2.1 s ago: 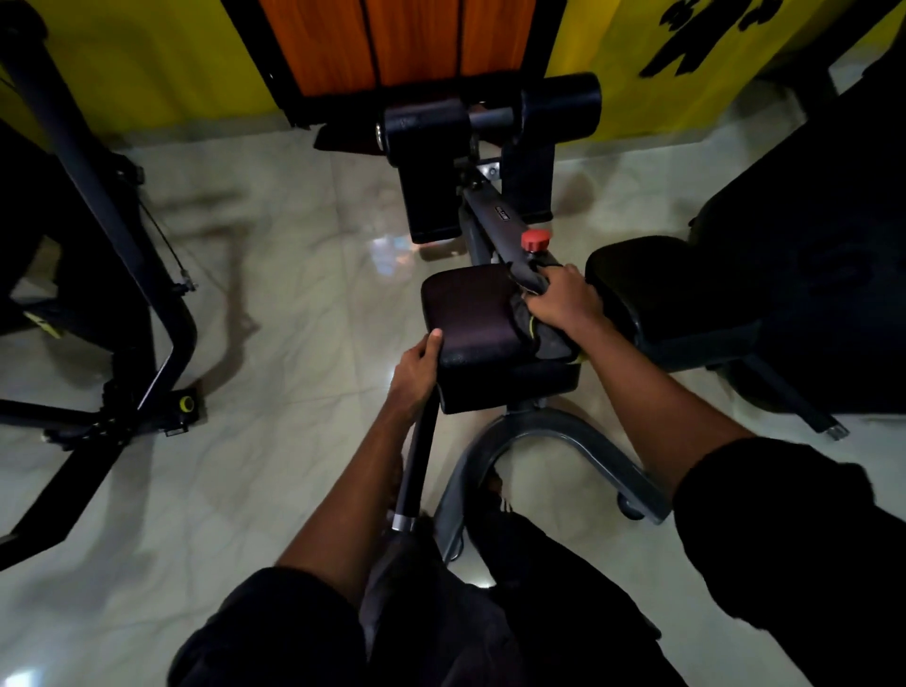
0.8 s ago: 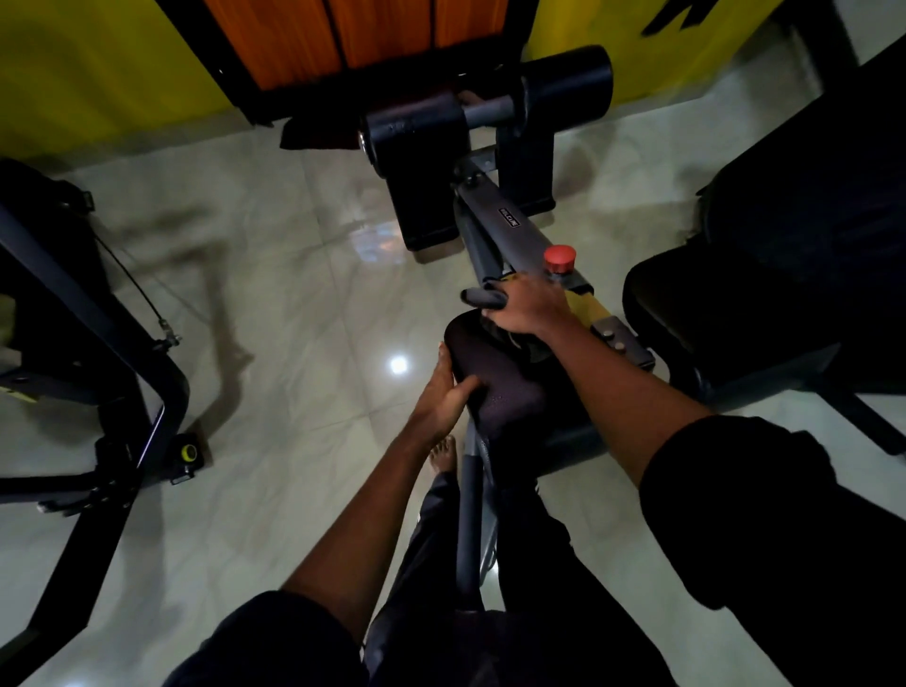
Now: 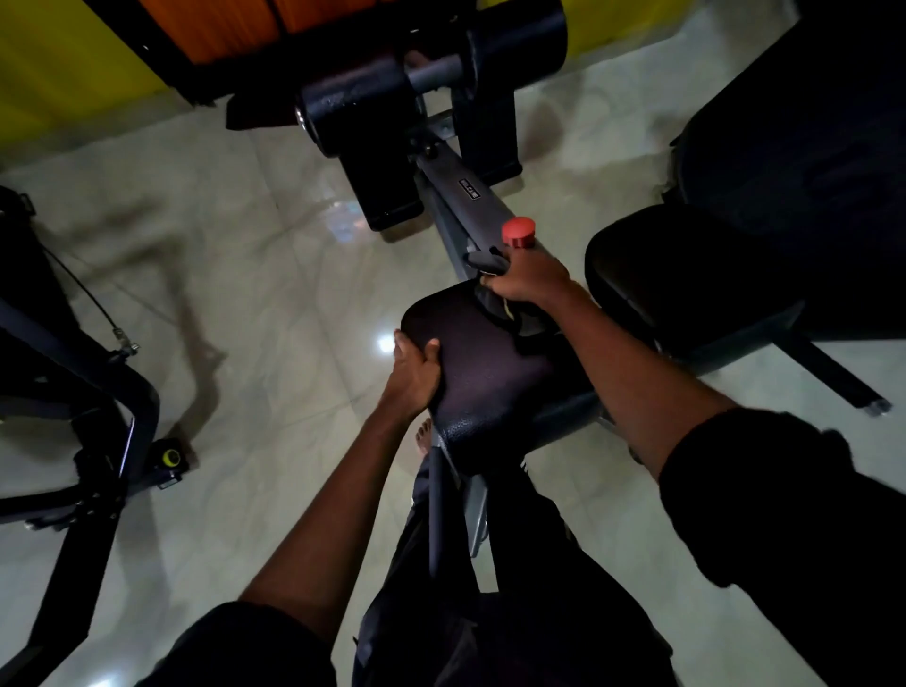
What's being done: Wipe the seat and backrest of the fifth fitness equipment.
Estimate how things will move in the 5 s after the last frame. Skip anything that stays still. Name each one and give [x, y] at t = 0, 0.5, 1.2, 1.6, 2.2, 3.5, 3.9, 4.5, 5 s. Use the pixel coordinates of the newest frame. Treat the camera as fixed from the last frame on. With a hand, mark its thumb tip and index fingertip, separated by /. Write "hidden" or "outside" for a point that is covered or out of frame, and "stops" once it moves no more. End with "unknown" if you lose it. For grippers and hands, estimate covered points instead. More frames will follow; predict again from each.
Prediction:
yellow and grey cleaning cloth: [512, 290] [553, 346] [555, 411] [594, 392] [733, 306] [728, 303] [693, 274] [665, 292] [627, 243]
left hand: [434, 343]/[413, 341] [447, 333]/[431, 308] [455, 336]/[456, 310] [492, 354]/[514, 327] [584, 342]/[584, 320] [631, 339]/[608, 310] [578, 323]/[547, 303] [552, 315]/[546, 311] [566, 304]/[554, 299]
right hand: [483, 281]/[498, 256] [542, 328]/[558, 288] [512, 471]/[532, 395] [575, 420]/[613, 359] [690, 327]/[713, 283] [684, 339]/[684, 289] [657, 304]/[635, 258] [627, 325]/[612, 286] [582, 267]/[578, 230]

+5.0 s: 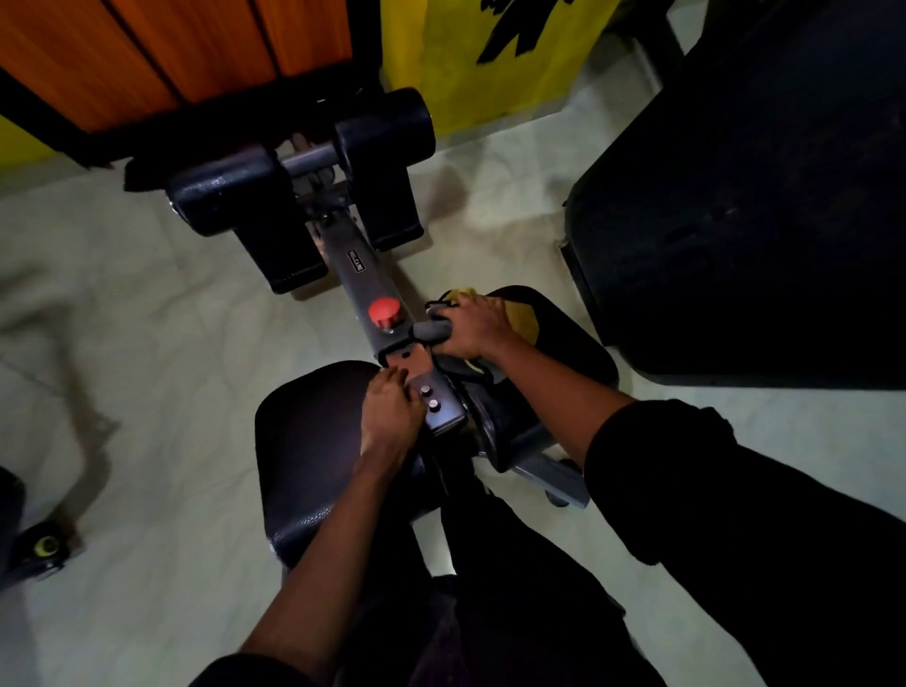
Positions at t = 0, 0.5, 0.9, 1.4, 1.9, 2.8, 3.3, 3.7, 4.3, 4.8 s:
yellow and grey cleaning cloth: [474, 327] [513, 316] [527, 309] [585, 349] [606, 378] [600, 389] [604, 386] [579, 398] [559, 435] [513, 465]
left hand: [410, 393]/[406, 384] [458, 344]/[445, 347] [482, 342]/[455, 322] [511, 333]/[472, 325] [520, 335]/[499, 332] [499, 386]/[462, 344] [498, 392]/[466, 343] [494, 398]/[472, 349] [480, 392]/[468, 340] [475, 387]/[469, 341]
right hand: [431, 353]/[432, 314] [477, 337]/[475, 305] [508, 303]/[525, 281] [566, 327]/[562, 311] [604, 359]/[610, 349] [586, 378]/[622, 369] [593, 368]/[629, 367] [558, 390]/[602, 377] [573, 418]/[607, 439] [500, 437]/[554, 453]

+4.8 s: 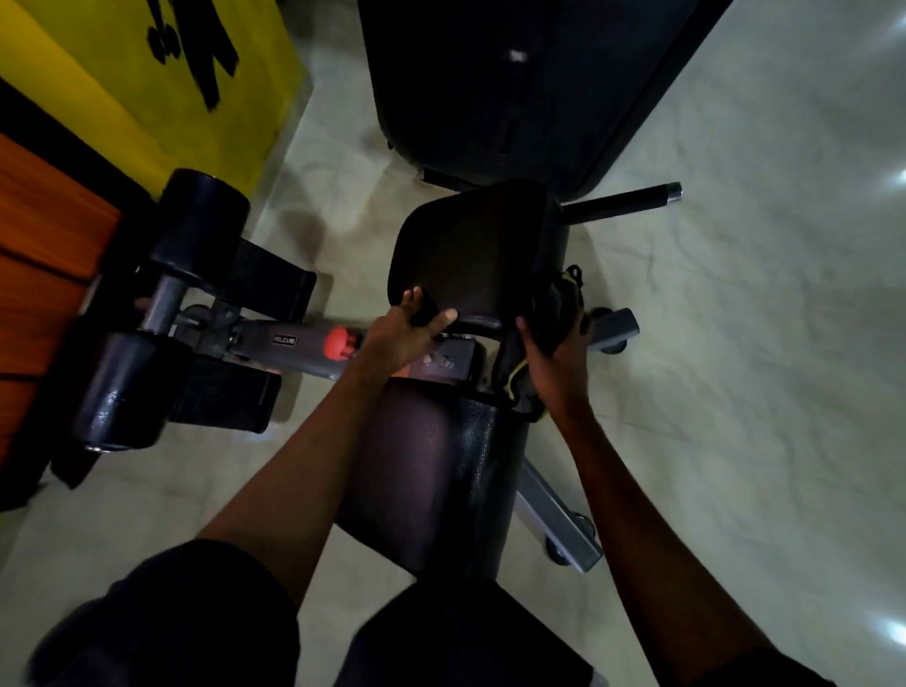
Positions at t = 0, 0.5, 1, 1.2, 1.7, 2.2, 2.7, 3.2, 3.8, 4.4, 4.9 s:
yellow and grey cleaning cloth: [545, 333] [526, 323] [440, 312] [311, 317] [186, 365] [130, 354] [112, 375] [113, 353] [107, 365] [111, 350] [110, 351]
left hand: [455, 311]/[417, 289] [417, 327]/[414, 287] [298, 377]/[300, 332] [218, 399]/[218, 360] [86, 444]/[74, 428] [63, 436]/[51, 426] [59, 437]/[59, 424] [70, 433]/[95, 419] [63, 424]/[75, 411] [68, 416]/[83, 405] [68, 407]/[83, 402]
right hand: [512, 323]/[563, 292] [484, 341]/[534, 288] [435, 356]/[423, 284] [325, 358]/[291, 300] [185, 377]/[164, 342] [146, 386]/[110, 352] [129, 408]/[93, 371] [120, 380]/[98, 344] [114, 399]/[92, 360] [111, 378]/[102, 342] [110, 377]/[99, 343]

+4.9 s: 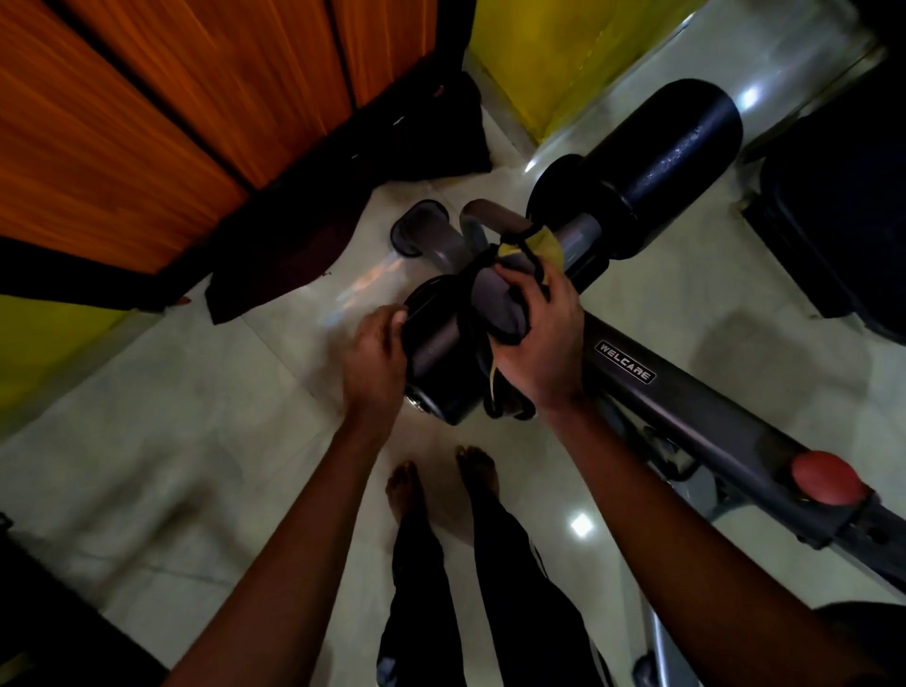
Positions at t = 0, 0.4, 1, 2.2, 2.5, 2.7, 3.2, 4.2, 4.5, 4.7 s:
yellow and grey cleaning cloth: [512, 295] [484, 355] [490, 364] [502, 352] [531, 343] [518, 352] [550, 339] [682, 173] [697, 153] [683, 161]
left hand: [402, 324]/[405, 317] [396, 324]/[409, 321] [413, 318]/[419, 309] [417, 315]/[423, 324] [428, 314]/[428, 297] [441, 310]/[435, 301] [465, 315]/[439, 293] [606, 150]/[594, 154] [599, 161]/[576, 156] [611, 172]/[573, 167]
right hand: [490, 327]/[503, 274] [467, 400]/[471, 330] [479, 413]/[475, 342] [466, 393]/[494, 332] [494, 357]/[534, 307] [474, 356]/[526, 319] [543, 319]/[574, 319] [651, 220]/[668, 146] [678, 195]/[686, 127] [648, 207]/[651, 144]

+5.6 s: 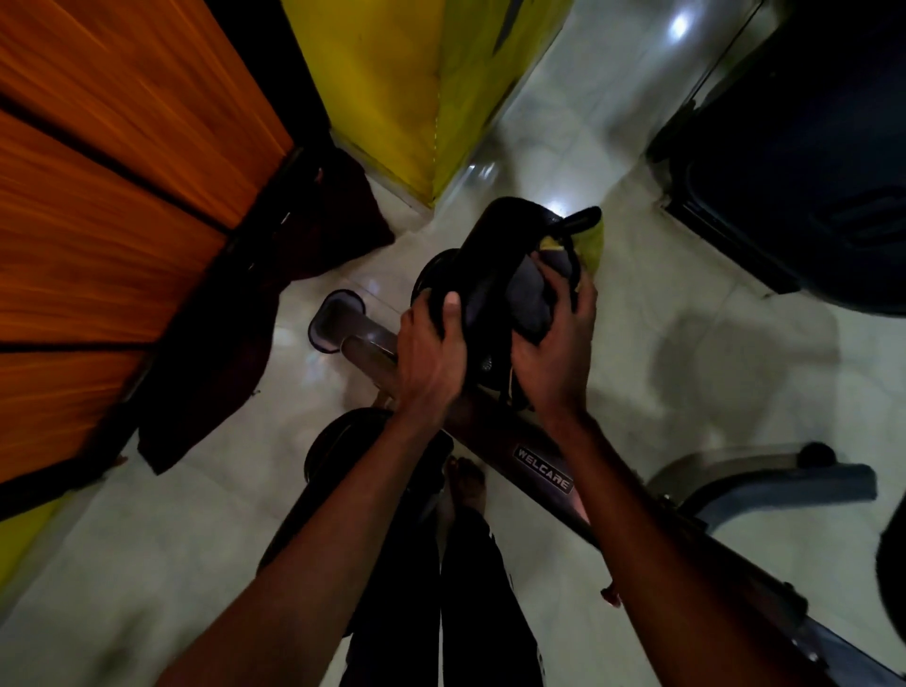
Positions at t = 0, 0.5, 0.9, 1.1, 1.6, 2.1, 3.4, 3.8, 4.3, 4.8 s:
yellow and grey cleaning cloth: [549, 280] [551, 279] [555, 250] [545, 295] [558, 296] [576, 278] [580, 293] [579, 302] [577, 301] [578, 309]
left hand: [445, 296]/[438, 293] [469, 289]/[449, 265] [444, 273]/[457, 293] [429, 264]/[434, 272] [466, 258]/[458, 271] [482, 256]/[461, 248] [487, 246]/[469, 245] [489, 252]/[468, 239] [474, 243]/[465, 236] [510, 260]/[478, 238]
right hand: [510, 317]/[533, 265] [507, 310]/[543, 260] [514, 273]/[548, 228] [497, 320]/[536, 269] [519, 296]/[561, 271] [548, 264]/[589, 250] [564, 266]/[604, 268] [564, 276]/[587, 283] [558, 277]/[591, 279] [564, 284]/[581, 292]

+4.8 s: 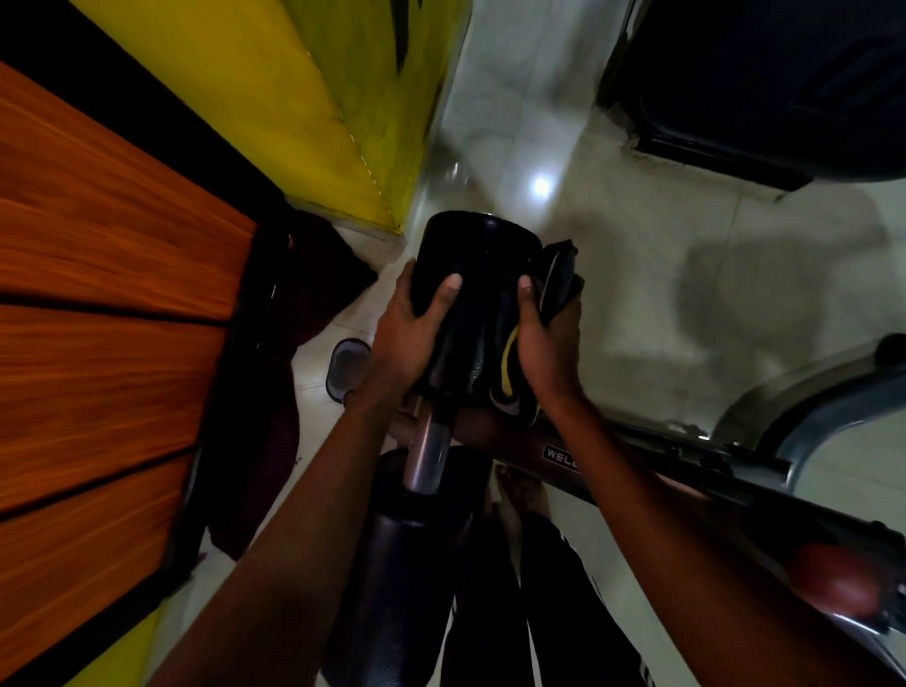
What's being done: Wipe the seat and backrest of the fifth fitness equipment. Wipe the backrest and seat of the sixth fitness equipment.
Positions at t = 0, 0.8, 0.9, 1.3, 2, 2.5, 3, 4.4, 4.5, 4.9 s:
yellow and grey cleaning cloth: [549, 297] [583, 239] [528, 189] hidden hidden hidden hidden hidden hidden hidden
left hand: [456, 277]/[427, 262] [190, 227]/[173, 178] outside unknown
right hand: [523, 279]/[550, 277] [472, 130]/[503, 110] [356, 67]/[402, 9] unknown

